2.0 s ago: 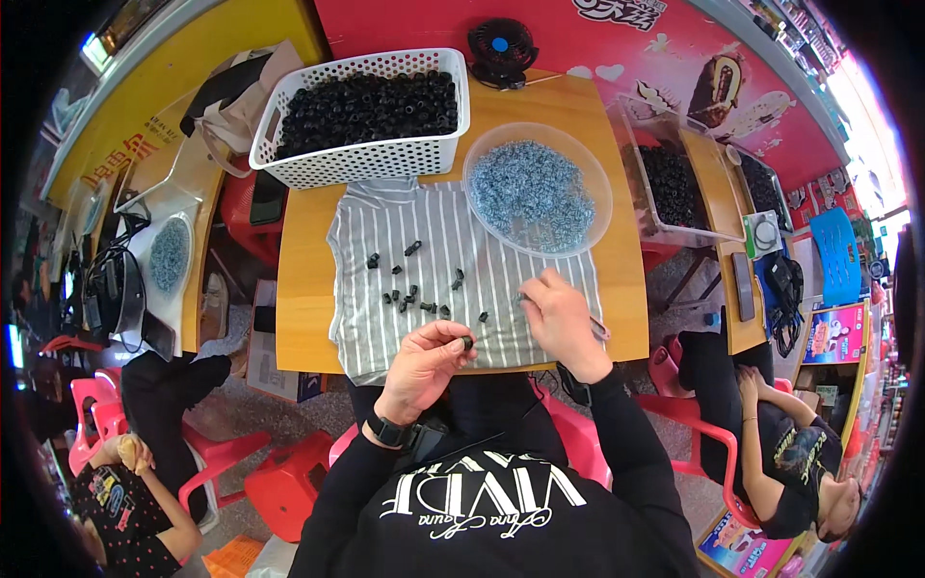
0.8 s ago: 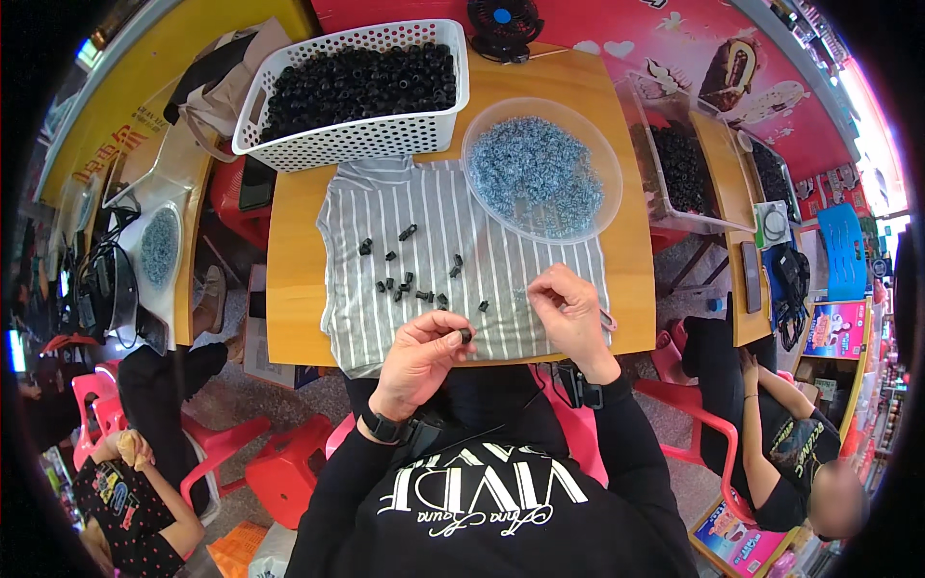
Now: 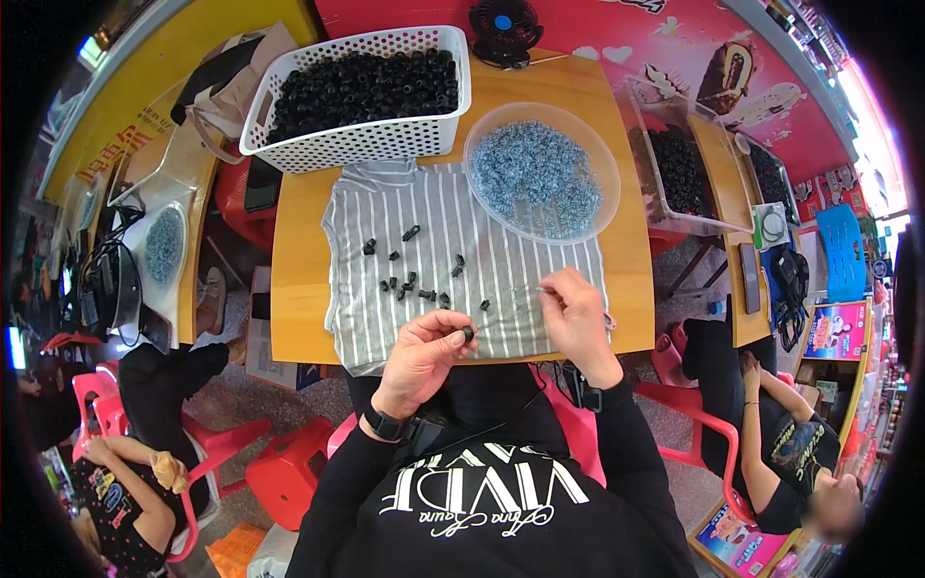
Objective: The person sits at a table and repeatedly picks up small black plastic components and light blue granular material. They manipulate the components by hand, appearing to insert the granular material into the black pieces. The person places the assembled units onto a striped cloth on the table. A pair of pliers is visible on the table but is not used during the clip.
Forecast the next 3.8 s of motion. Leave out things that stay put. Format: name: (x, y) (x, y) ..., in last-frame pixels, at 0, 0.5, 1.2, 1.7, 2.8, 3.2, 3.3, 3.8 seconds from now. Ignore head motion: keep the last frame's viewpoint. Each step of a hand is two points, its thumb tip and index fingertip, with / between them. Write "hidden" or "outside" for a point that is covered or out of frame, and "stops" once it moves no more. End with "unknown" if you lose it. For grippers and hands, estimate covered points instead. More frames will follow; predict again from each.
black plastic socket piece: (468, 334) (478, 344) (487, 365) (437, 333) (443, 337) (448, 335) (445, 335) (448, 322)
small black plastic insert: (484, 305) (484, 305) (484, 305) (484, 305) (499, 324) (504, 323) (503, 323) (532, 314)
left hand: (458, 335)/(466, 320) (467, 344)/(477, 328) (479, 368)/(490, 353) (427, 341)/(439, 320) (430, 340)/(443, 324) (435, 336)/(448, 323) (435, 337)/(448, 324) (441, 325)/(452, 313)
right hand: (544, 298)/(543, 294) (495, 353)/(494, 343) (491, 369)/(500, 362) (495, 312)/(506, 308) (502, 324)/(507, 321) (502, 328)/(505, 322) (501, 328)/(504, 322) (533, 317)/(534, 314)

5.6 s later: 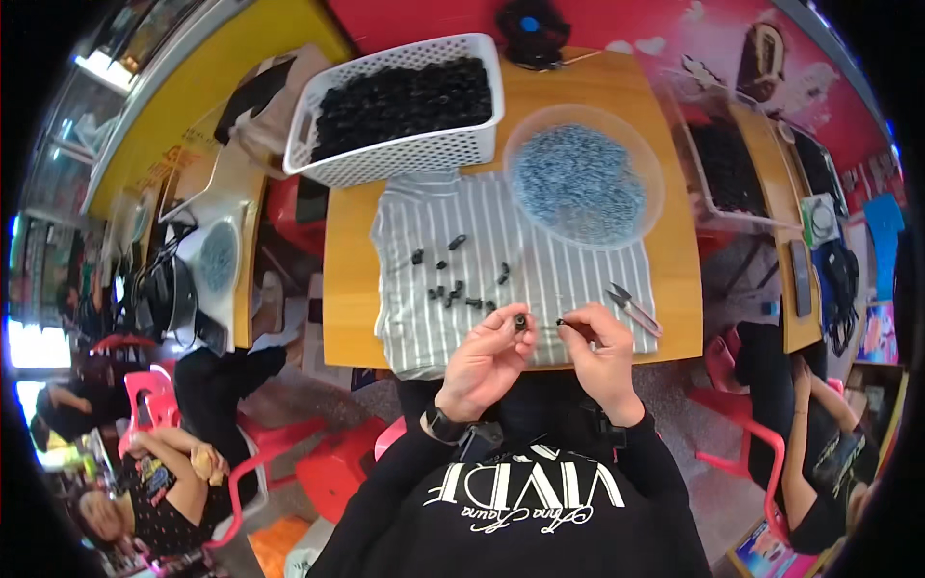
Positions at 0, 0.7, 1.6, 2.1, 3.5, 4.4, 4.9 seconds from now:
black plastic socket piece: (520, 321) (523, 340) (525, 356) (534, 366) hidden hidden (530, 328)
small black plastic insert: (561, 322) (533, 343) hidden hidden hidden hidden hidden
left hand: (505, 323)/(522, 305) (508, 336)/(523, 324) (518, 350)/(529, 343) (525, 359)/(537, 318) (519, 343)/(530, 307) (526, 349)/(547, 310) (525, 330)/(530, 306)
right hand: (562, 330)/(564, 323) (533, 351)/(534, 342) (534, 370)/(536, 367) (533, 378)/(522, 349) (536, 350)/(528, 328) (541, 365)/(533, 342) (539, 346)/(534, 323)

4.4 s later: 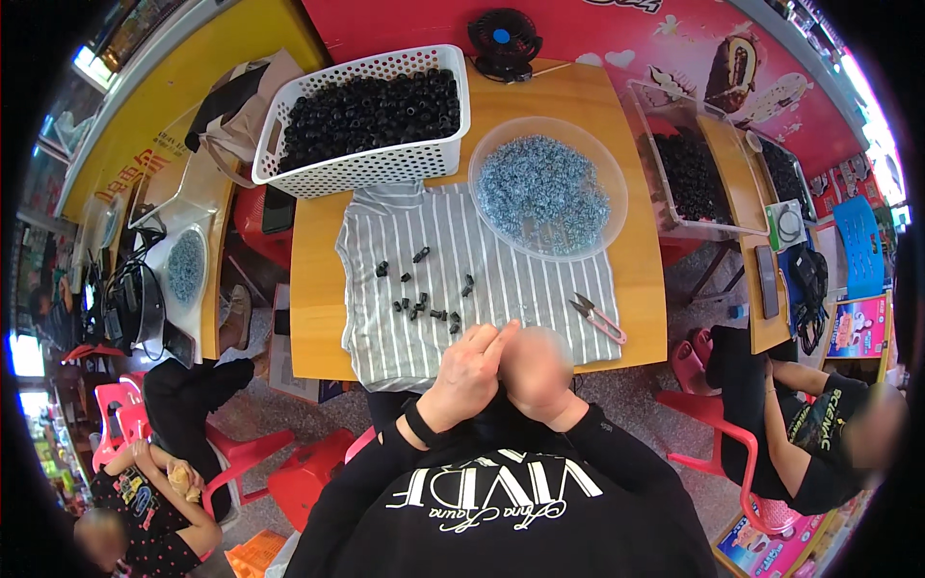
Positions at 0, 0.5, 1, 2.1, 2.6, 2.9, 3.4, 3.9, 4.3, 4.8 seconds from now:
black plastic socket piece: hidden (500, 336) (499, 345) (496, 347) (500, 351) stops
left hand: (494, 357)/(517, 319) (494, 339)/(500, 315) (483, 343)/(499, 332) (483, 344)/(502, 332) (487, 350)/(503, 335) (489, 353)/(504, 339) (493, 360)/(505, 347) (490, 353)/(505, 340) stops
right hand: (509, 373)/(501, 350) (508, 355)/(504, 331) (504, 357)/(512, 345) (507, 356)/(507, 355) (503, 360)/(513, 357) (503, 362)/(512, 358) (505, 367)/(511, 367) (512, 359)/(514, 361) stops

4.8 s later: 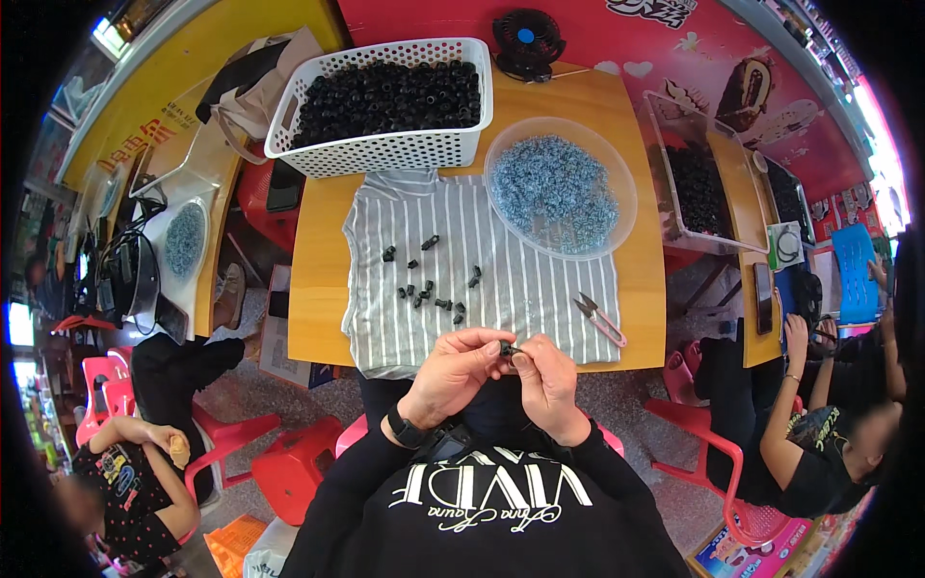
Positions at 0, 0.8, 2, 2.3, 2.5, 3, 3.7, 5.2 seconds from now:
left hand: (493, 345)/(510, 336) (496, 348)/(512, 338) (496, 353)/(513, 345) (496, 353)/(511, 344) (496, 354)/(508, 347) (501, 362)/(516, 343) (513, 352)/(531, 321) (487, 380)/(504, 349)
right hand: (514, 353)/(517, 358) (513, 357)/(519, 360) (507, 369)/(517, 364) (506, 370)/(518, 360) (506, 370)/(518, 365) (502, 380)/(505, 354) (515, 362)/(505, 338) (488, 382)/(482, 368)

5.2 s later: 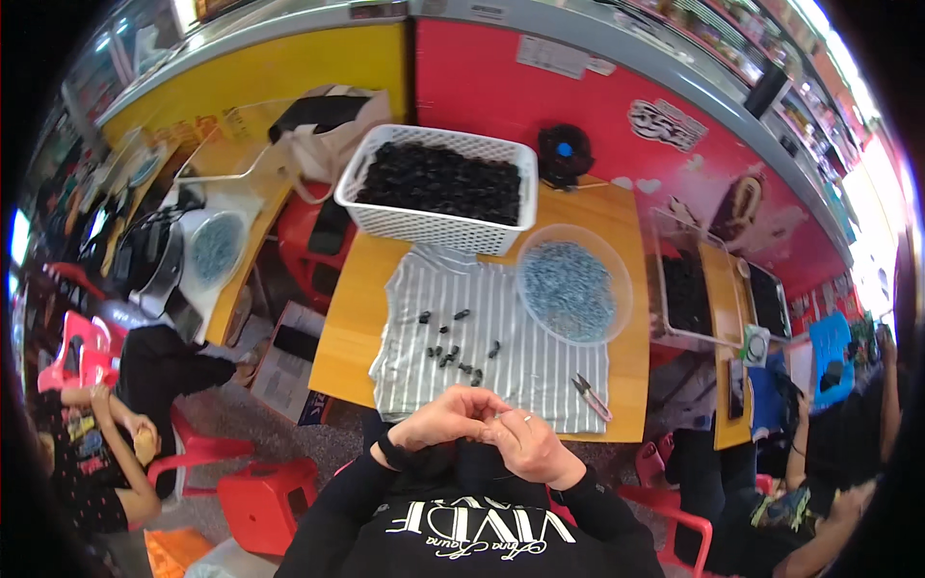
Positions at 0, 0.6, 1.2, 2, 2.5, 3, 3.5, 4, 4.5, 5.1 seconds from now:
left hand: (491, 435)/(507, 411) (449, 386)/(462, 370) (424, 363)/(423, 348) (413, 324)/(417, 320) (415, 327)/(428, 312) (439, 310)/(442, 285) (443, 205)/(433, 189) (450, 220)/(442, 213) (430, 183)/(432, 175) (442, 213)/(425, 210)
right hand: (491, 438)/(489, 425) (687, 324)/(703, 298) (504, 428)/(507, 413) (513, 420)/(516, 409) (531, 417)/(537, 405) (507, 459)/(511, 454) (502, 458)/(509, 451) (500, 457)/(510, 449) (516, 415)/(527, 412) (515, 410)/(525, 408)

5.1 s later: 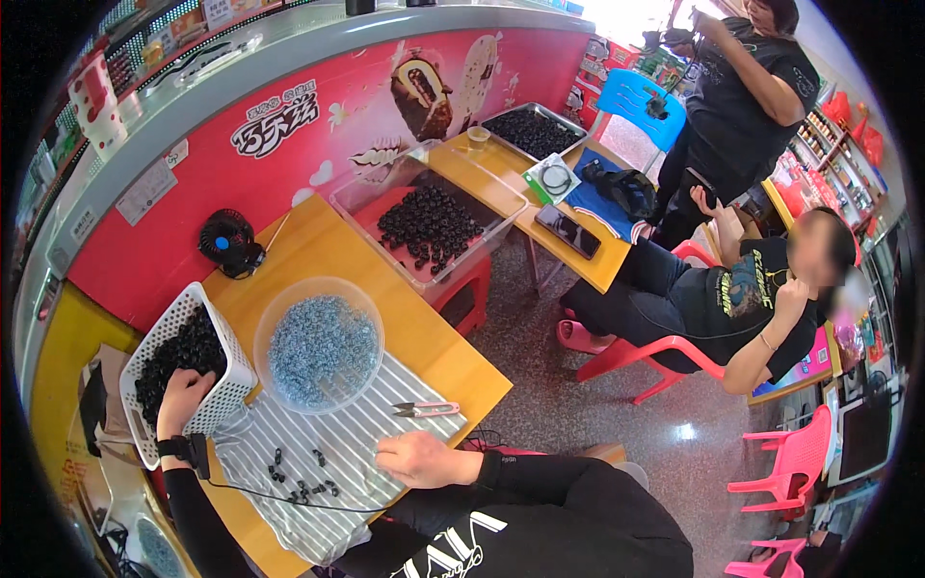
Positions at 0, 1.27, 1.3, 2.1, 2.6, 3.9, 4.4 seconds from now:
handful of black plastic parts: hidden hidden hidden (163, 377) (134, 402) (276, 454) (272, 464)
left hand: (210, 382)/(202, 390) (189, 387)/(181, 372) (190, 385)/(181, 370) (174, 369)/(174, 372) (119, 379)/(126, 371) (291, 470)/(276, 442) (301, 516)/(296, 515)

